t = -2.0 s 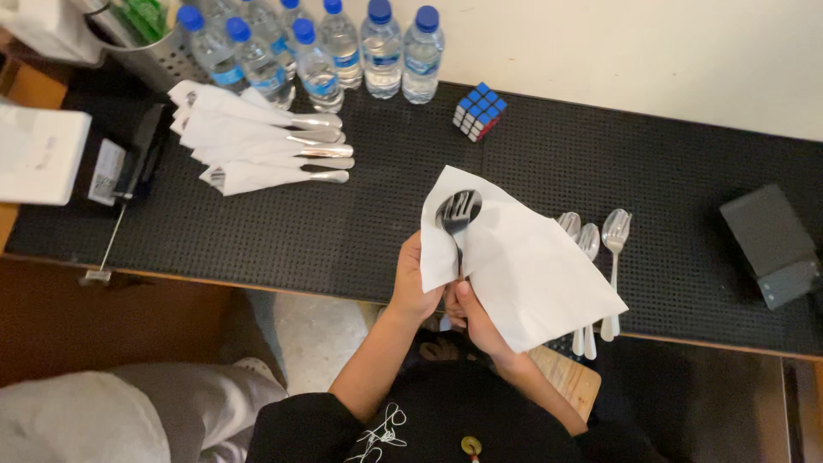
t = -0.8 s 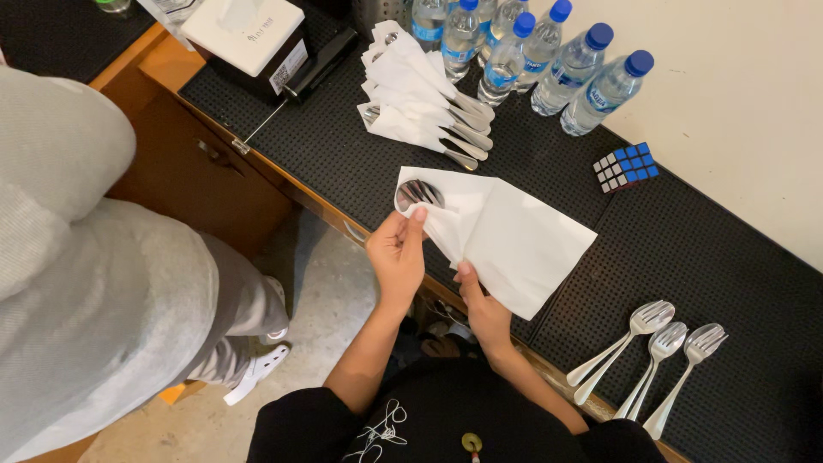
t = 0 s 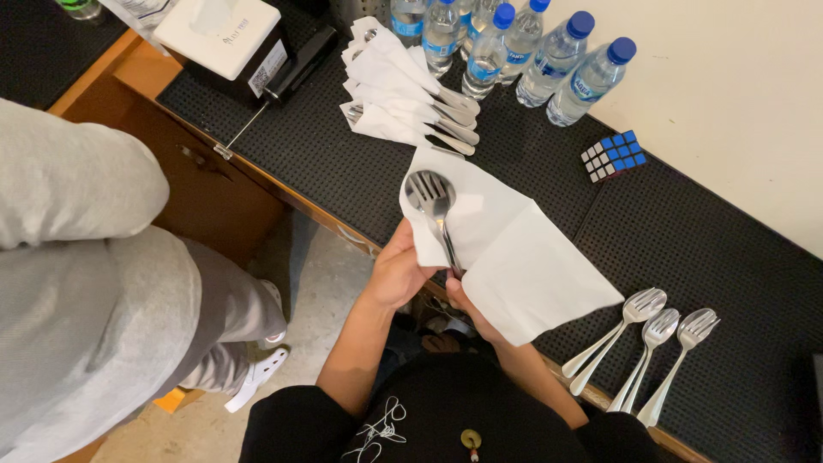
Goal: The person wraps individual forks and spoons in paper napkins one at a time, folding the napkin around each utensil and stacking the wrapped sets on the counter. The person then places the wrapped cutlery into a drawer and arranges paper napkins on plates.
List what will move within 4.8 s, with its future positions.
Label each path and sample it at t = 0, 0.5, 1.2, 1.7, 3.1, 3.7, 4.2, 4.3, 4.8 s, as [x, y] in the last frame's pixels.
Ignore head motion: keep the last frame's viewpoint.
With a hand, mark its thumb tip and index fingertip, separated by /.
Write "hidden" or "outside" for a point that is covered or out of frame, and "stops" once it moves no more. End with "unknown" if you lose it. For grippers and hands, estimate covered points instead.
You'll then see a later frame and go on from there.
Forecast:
white paper napkin: [504, 247] [498, 255] [470, 245] [447, 296] [471, 233] [476, 256] [488, 248] [486, 261] [485, 264]
metal fork and spoon pair: [446, 242] [447, 251] [438, 246] [454, 258] [484, 237] [477, 282] [502, 244] stops
left hand: [430, 246]/[436, 204] [450, 241]/[438, 200] [426, 224]/[435, 219] [454, 239]/[465, 232] [490, 280]/[490, 263] [462, 223]/[475, 244] [466, 234]/[445, 206] [472, 237]/[448, 215] [461, 271]/[461, 251]
right hand: [449, 279]/[451, 277] [447, 270]/[450, 270] [454, 273]/[446, 277] [507, 259]/[500, 246] [502, 259]/[517, 225] [503, 310]/[550, 237] [533, 278]/[601, 219] [531, 277]/[599, 219] [525, 275]/[585, 217]

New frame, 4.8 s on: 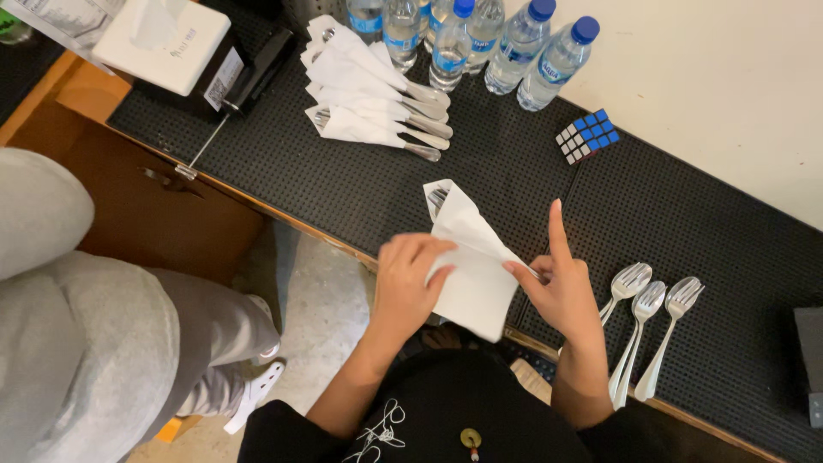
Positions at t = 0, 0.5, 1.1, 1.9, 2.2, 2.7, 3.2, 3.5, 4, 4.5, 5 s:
white paper napkin: [471, 260] [453, 255] [464, 262] [478, 216] [454, 233] [444, 229] [434, 196] [422, 188] [403, 179] [368, 130] [358, 115]
metal fork and spoon pair: [481, 239] [463, 265] [474, 252] [491, 220] [469, 250] [457, 244] [446, 211] [439, 201] [419, 192] [385, 135] [376, 119]
left hand: [447, 270]/[445, 250] [411, 224]/[450, 249] [448, 259]/[433, 246] [467, 254]/[465, 253] [464, 252]/[464, 240] [457, 245]/[458, 223] [398, 183]/[393, 179] [378, 168]/[383, 167] [417, 190]/[426, 185] [361, 125]/[353, 130] [328, 98]/[300, 92]
right hand: [511, 266]/[564, 202] [496, 292]/[544, 223] [510, 288]/[562, 226] [524, 264]/[535, 230] [507, 287]/[513, 249] [484, 282]/[474, 259] [467, 243]/[461, 225] [464, 228]/[455, 211] [440, 212]/[438, 187] [395, 134]/[400, 126] [368, 94]/[377, 89]

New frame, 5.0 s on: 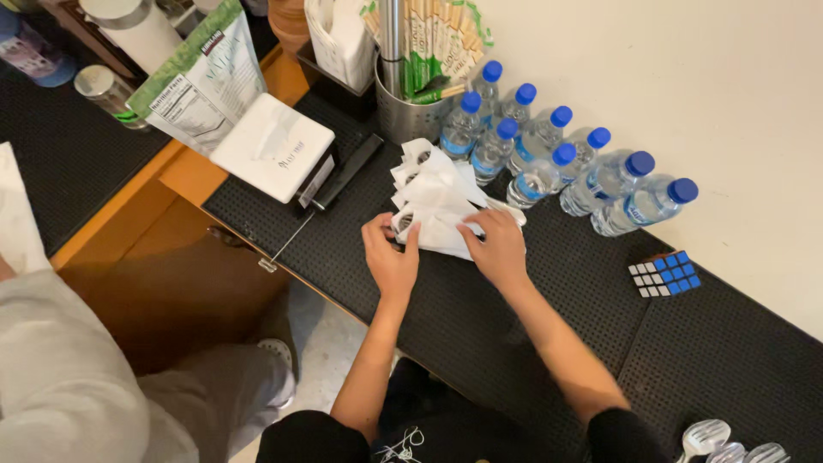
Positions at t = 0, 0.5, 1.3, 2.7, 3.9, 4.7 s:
white paper napkin: hidden hidden [342, 25] [560, 318] [661, 454] [637, 415]
metal fork and spoon pair: [765, 457] [765, 457] [765, 457] [765, 457] [765, 457] outside
left hand: [417, 225]/[392, 215] [350, 187]/[354, 182] [357, 190]/[357, 184] [473, 326]/[501, 306] [616, 433]/[604, 401] [620, 430]/[620, 412]
right hand: [458, 226]/[467, 221] [358, 78]/[370, 49] [336, 59]/[343, 63] [632, 371]/[611, 329] outside outside

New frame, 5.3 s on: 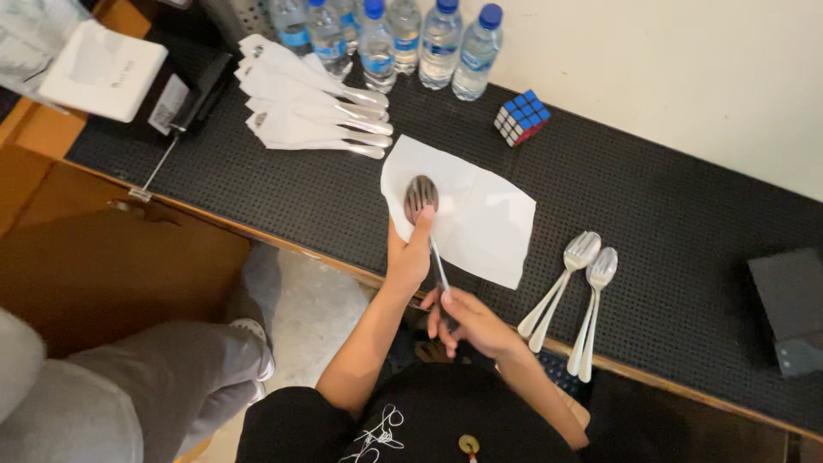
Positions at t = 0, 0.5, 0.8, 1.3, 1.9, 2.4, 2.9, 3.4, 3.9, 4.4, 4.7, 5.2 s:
white paper napkin: [463, 212] [407, 201] [393, 205] [397, 218] [353, 239] [362, 221] [411, 212] [400, 212] [406, 219] [407, 218] [391, 222] [392, 203]
metal fork and spoon pair: [433, 247] [391, 238] [367, 247] [350, 234] [349, 214] [353, 206] [359, 213] [351, 223] [362, 224] [359, 223] [360, 226] [377, 214]
left hand: [428, 213]/[422, 195] [309, 217]/[354, 182] [299, 238]/[314, 205] [277, 225]/[290, 186] [328, 232]/[329, 197] [320, 228]/[325, 192] [342, 223]/[349, 204] [269, 235]/[310, 197] [330, 225]/[338, 200] [354, 216]/[341, 187] [352, 210]/[353, 199] [330, 229]/[359, 204]
right hand: [446, 294]/[428, 305] [406, 265]/[385, 247] [386, 268]/[368, 254] [382, 248]/[369, 241] [389, 240]/[371, 245] [389, 248]/[372, 262] [379, 251]/[367, 274] [374, 257]/[384, 275] [376, 251]/[388, 279] [375, 254]/[385, 275] [374, 258]/[380, 255] [396, 235]/[401, 258]

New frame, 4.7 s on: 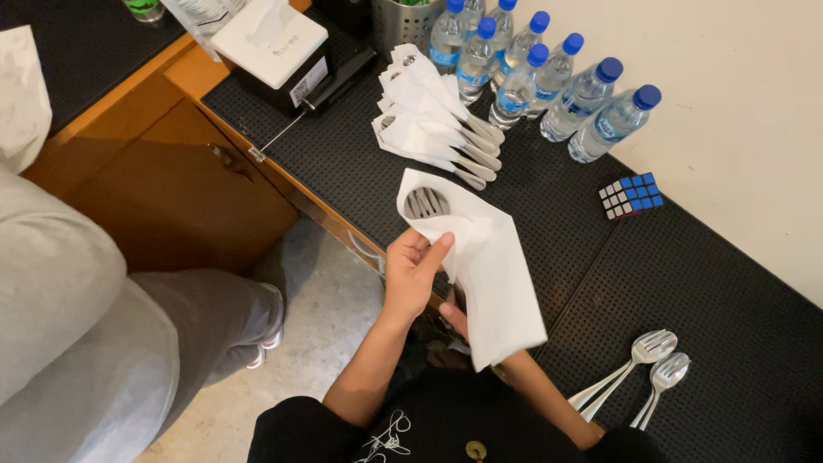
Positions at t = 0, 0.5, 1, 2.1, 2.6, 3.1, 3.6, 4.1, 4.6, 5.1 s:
white paper napkin: [478, 260] [484, 241] [509, 262] [486, 257] [506, 263] [455, 293] [483, 293] [490, 261] [475, 258] [479, 265]
metal fork and spoon pair: [447, 255] [466, 247] [467, 255] [446, 253] [457, 255] [466, 261] [484, 262] [495, 254] [485, 261] [497, 261]
left hand: [448, 240]/[451, 228] [419, 249]/[453, 233] [448, 263]/[449, 237] [421, 214]/[433, 229] [448, 225]/[463, 222] [459, 229]/[471, 231] [463, 230]/[480, 240] [433, 203]/[439, 191] [514, 295]/[510, 257] [460, 260]/[456, 241]
right hand: [448, 288]/[453, 285] [476, 272]/[472, 295] [469, 279]/[468, 301] [457, 278]/[448, 285] [470, 282]/[460, 290] [497, 328]/[488, 311] [498, 285]/[499, 292] [515, 280]/[512, 265] [507, 290]/[511, 267] [516, 292]/[526, 261]

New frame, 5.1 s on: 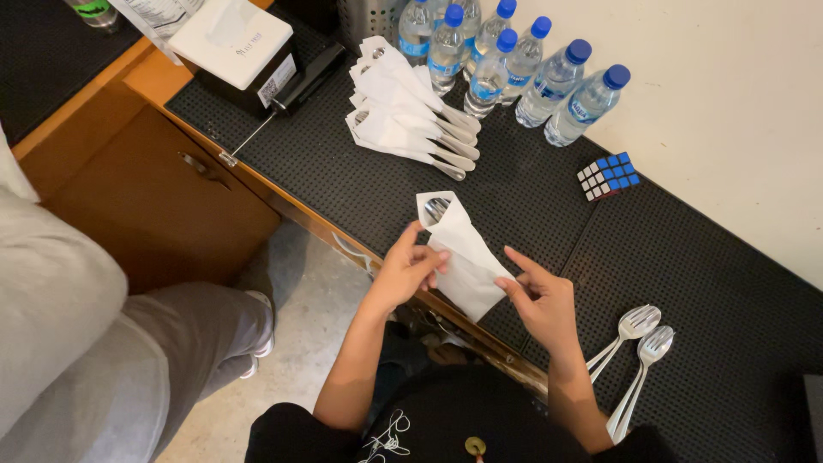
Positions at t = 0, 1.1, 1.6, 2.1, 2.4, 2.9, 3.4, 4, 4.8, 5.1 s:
white paper napkin: [463, 257] [475, 261] [479, 235] [466, 241] [471, 229] [476, 216] [471, 216] [453, 233] [459, 210] [437, 222]
metal fork and spoon pair: [480, 252] [483, 266] [493, 239] [483, 243] [488, 230] [491, 223] [485, 222] [470, 236] [471, 226] [446, 238]
left hand: [444, 253]/[438, 235] [466, 276]/[472, 274] [486, 258]/[452, 225] [423, 205]/[420, 207] [439, 226]/[419, 207] [473, 262]/[463, 245] [465, 255]/[465, 247] [422, 210]/[424, 211] [477, 264]/[476, 237] [452, 243]/[459, 235]
right hand: [500, 280]/[509, 250] [497, 298]/[572, 235] [514, 266]/[574, 228] [505, 272]/[553, 227] [504, 261]/[556, 220] [500, 258]/[548, 223] [497, 257]/[543, 223] [482, 268]/[522, 225] [482, 257]/[527, 221] [461, 268]/[521, 225]

